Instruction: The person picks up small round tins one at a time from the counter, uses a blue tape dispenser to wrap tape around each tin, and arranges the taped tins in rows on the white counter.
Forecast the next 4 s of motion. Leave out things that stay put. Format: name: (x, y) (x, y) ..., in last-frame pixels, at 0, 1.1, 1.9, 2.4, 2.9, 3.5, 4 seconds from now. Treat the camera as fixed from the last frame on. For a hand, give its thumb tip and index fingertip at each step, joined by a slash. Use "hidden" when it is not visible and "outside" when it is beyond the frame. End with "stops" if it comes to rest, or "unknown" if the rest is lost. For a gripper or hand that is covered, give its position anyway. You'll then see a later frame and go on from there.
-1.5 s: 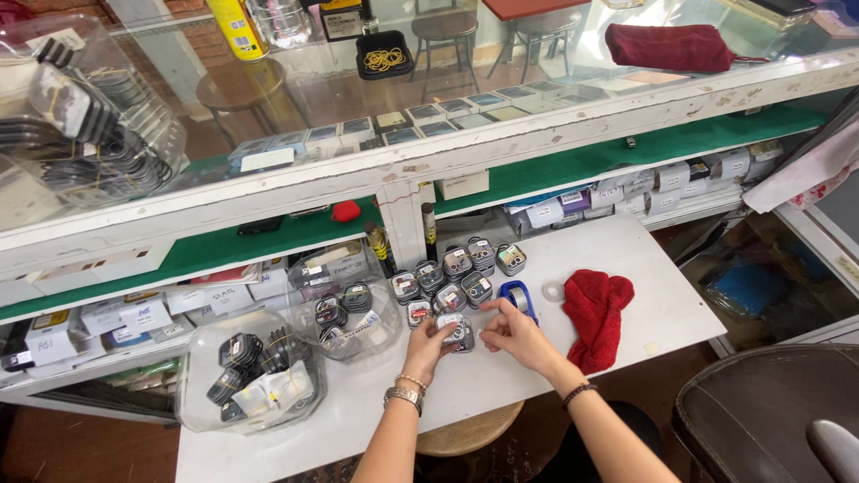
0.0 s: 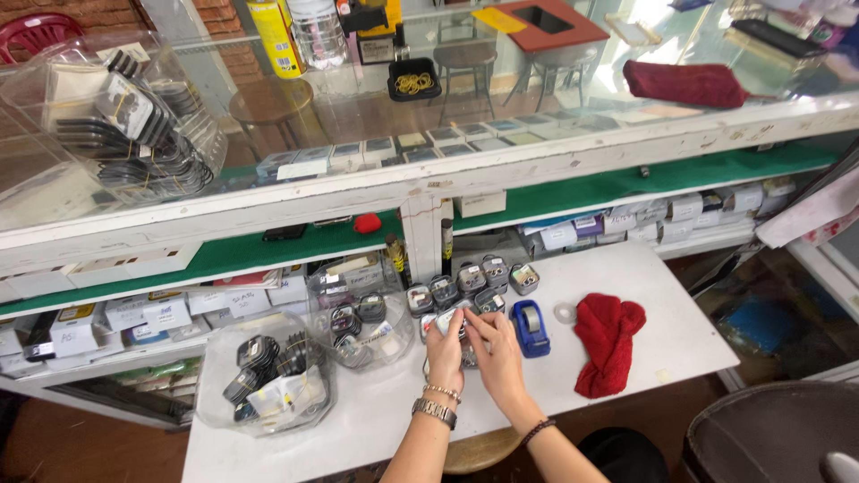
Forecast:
small clear-lidded tin with iridescent insert: (450, 322) (464, 327) (516, 356) (518, 352) (503, 335) (473, 335) (474, 336)
left hand: (458, 312)/(458, 311) (478, 320)/(469, 317) (536, 366)/(520, 349) (537, 358)/(519, 341) (507, 336)/(498, 324) (477, 330)/(484, 322) (477, 329)/(483, 322)
right hand: (469, 330)/(466, 310) (499, 339)/(491, 356) (536, 345)/(544, 355) (539, 356)/(543, 364) (536, 356)/(537, 360) (497, 338)/(491, 312) (490, 339)/(484, 306)

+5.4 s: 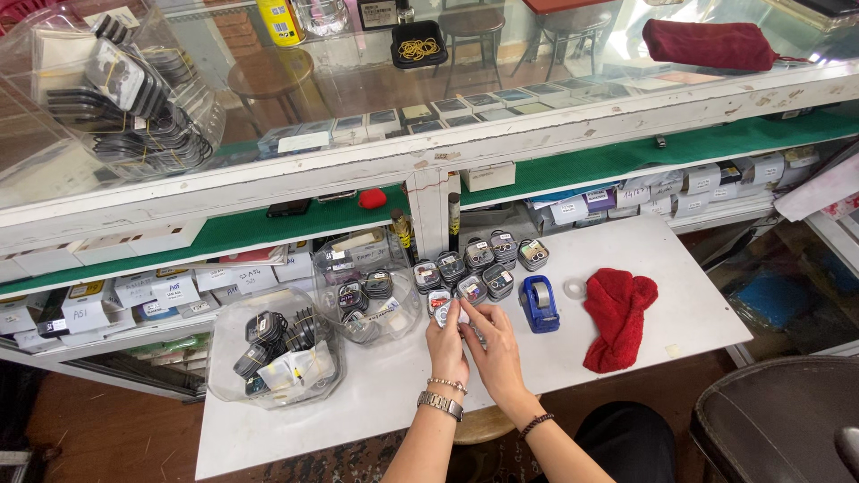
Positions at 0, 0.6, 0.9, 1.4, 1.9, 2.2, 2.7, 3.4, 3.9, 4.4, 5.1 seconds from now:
small clear-lidded tin with iridescent insert: (458, 314) (457, 318) (460, 316) (429, 329) (427, 330) (413, 326) (411, 327) (443, 339) stops
small dark tin with white label: (479, 330) (479, 330) (479, 330) (479, 330) (479, 330) (479, 330) (479, 330) (479, 330) (479, 330) (490, 327) (523, 328)
left hand: (454, 304)/(456, 303) (453, 305)/(464, 303) (457, 305)/(465, 297) (416, 316)/(440, 309) (415, 316)/(443, 308) (403, 313)/(438, 306) (402, 313)/(430, 307) (457, 345)/(442, 334) (480, 343)/(467, 322) (486, 340)/(468, 325) (521, 340)/(526, 325)
right hand: (464, 328)/(463, 297) (482, 304)/(478, 307) (471, 302)/(467, 302) (442, 320)/(436, 329) (437, 325)/(432, 330) (425, 340)/(421, 317) (420, 345)/(416, 320) (525, 326)/(519, 323) (557, 318)/(561, 318) (540, 317)/(546, 323) (539, 311)/(544, 320)

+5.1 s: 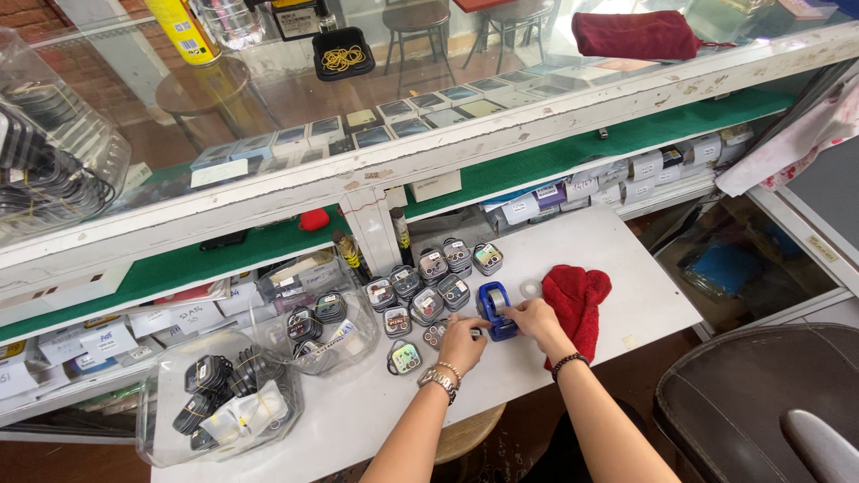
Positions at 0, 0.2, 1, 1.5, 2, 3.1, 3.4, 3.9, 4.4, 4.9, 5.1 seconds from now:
small dark tin with white label: (475, 331) (480, 320) (484, 326) (459, 325) (447, 322) (443, 326) (425, 323) (417, 315) (447, 322) (492, 328) (494, 332)
left hand: (485, 337)/(489, 321) (499, 341)/(496, 325) (501, 336)/(493, 329) (465, 321)/(458, 294) (457, 312)/(458, 290) (449, 306)/(457, 300) (436, 305)/(435, 295) (427, 306)/(429, 296) (463, 313)/(452, 305) (508, 332)/(502, 323) (509, 333)/(501, 325)
right hand: (500, 306)/(507, 314) (500, 308)/(508, 316) (505, 326)/(510, 332) (504, 328)/(504, 336) (474, 320)/(472, 297) (463, 314)/(462, 287) (452, 334)/(448, 302) (443, 325)/(439, 302) (493, 324)/(487, 330) (500, 310)/(512, 314) (505, 317)/(515, 324)

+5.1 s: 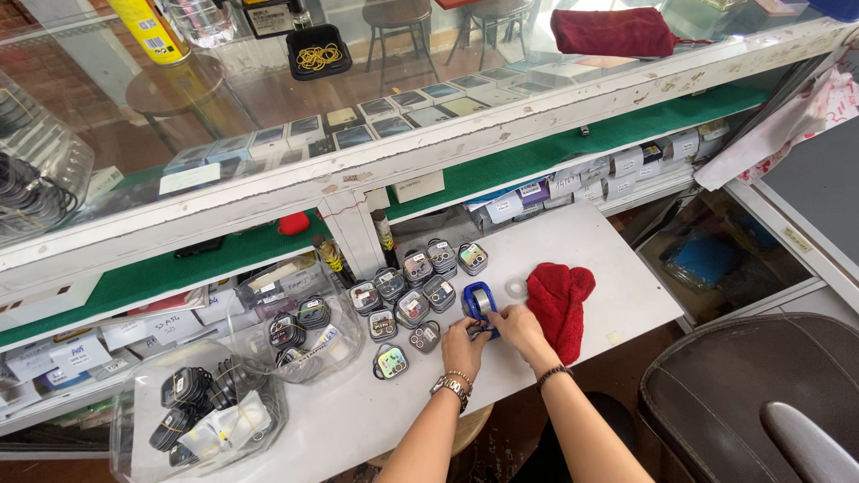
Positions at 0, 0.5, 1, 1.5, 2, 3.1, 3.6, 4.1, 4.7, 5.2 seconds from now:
small dark tin with white label: (474, 330) (474, 328) (450, 327) (408, 317) (404, 322) (387, 322) (374, 332) (394, 351) (389, 361) (389, 361)
small grey tin with lens rings: (424, 337) (424, 337) (424, 337) (424, 337) (424, 337) (424, 337) (424, 337) (427, 334) (432, 342) (471, 329)
left hand: (492, 330)/(484, 322) (494, 326)/(484, 321) (466, 329)/(455, 315) (406, 313)/(412, 307) (409, 315)/(416, 310) (395, 310)/(400, 302) (386, 320)/(385, 318) (404, 353)/(389, 337) (443, 329)/(439, 320) (492, 336)/(483, 322)
right hand: (488, 313)/(498, 321) (492, 322)/(491, 332) (497, 324)/(494, 328) (436, 309)/(430, 281) (423, 320)/(413, 288) (408, 335)/(403, 302) (395, 350)/(386, 359) (430, 350)/(444, 308) (449, 362)/(438, 322) (489, 306)/(497, 309)

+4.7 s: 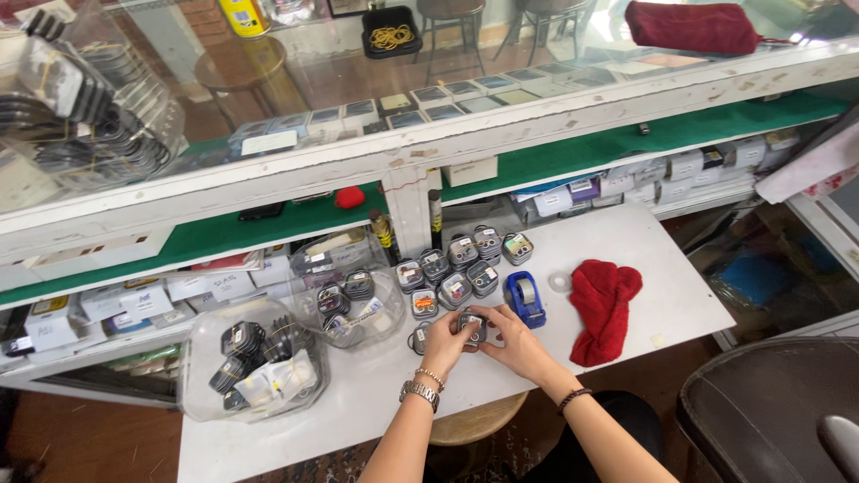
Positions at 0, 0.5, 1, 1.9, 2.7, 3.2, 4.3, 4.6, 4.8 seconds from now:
small grey tin with lens rings: (470, 326) (506, 319) (510, 323) (485, 310) (462, 306) (457, 303) (487, 321) (501, 315) (501, 315)
left hand: (478, 317)/(473, 309) (526, 329)/(518, 315) (526, 328)/(518, 322) (483, 305)/(487, 300) (465, 299)/(467, 289) (455, 296)/(461, 295) (496, 325)/(493, 298) (523, 332)/(519, 316) (525, 328)/(517, 318)
right hand: (482, 349)/(474, 309) (524, 300)/(532, 304) (529, 317)/(533, 325) (532, 316)/(527, 318) (480, 310)/(479, 288) (482, 300)/(485, 277) (540, 301)/(540, 297) (524, 308)/(531, 309) (525, 307)/(532, 312)

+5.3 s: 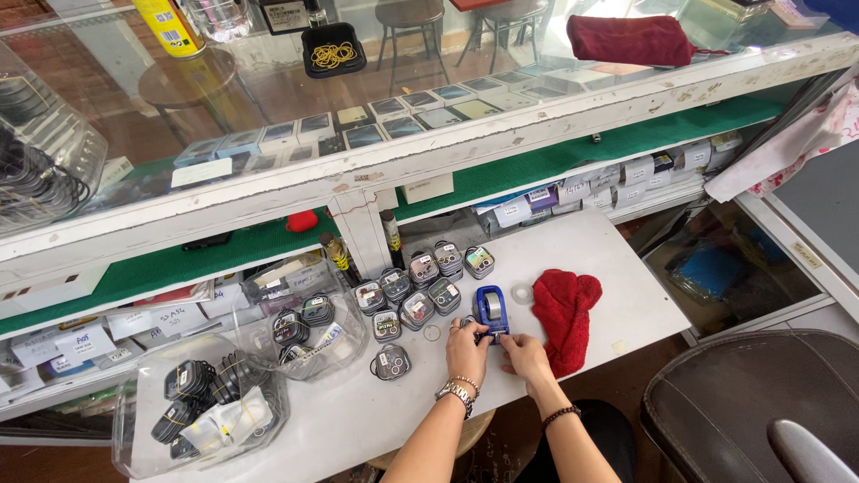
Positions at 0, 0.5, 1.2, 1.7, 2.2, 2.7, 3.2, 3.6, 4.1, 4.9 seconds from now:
small grey tin with lens rings: (467, 325) (468, 323) (440, 324) (422, 321) (422, 320) (411, 316) (402, 316) (387, 323) (401, 354) (404, 360)
left hand: (492, 336)/(484, 327) (495, 334)/(486, 327) (443, 330)/(438, 315) (426, 319)/(430, 300) (430, 315)/(431, 301) (416, 309)/(415, 301) (408, 312)/(408, 304) (392, 316)/(390, 311) (396, 346)/(382, 340) (409, 362)/(394, 352)
right hand: (499, 332)/(495, 341) (498, 332)/(496, 344) (468, 317)/(470, 306) (441, 320)/(433, 298) (439, 319)/(429, 293) (436, 319)/(431, 296) (420, 330)/(416, 305) (409, 328)/(402, 343) (418, 327)/(417, 310) (410, 361)/(403, 342)

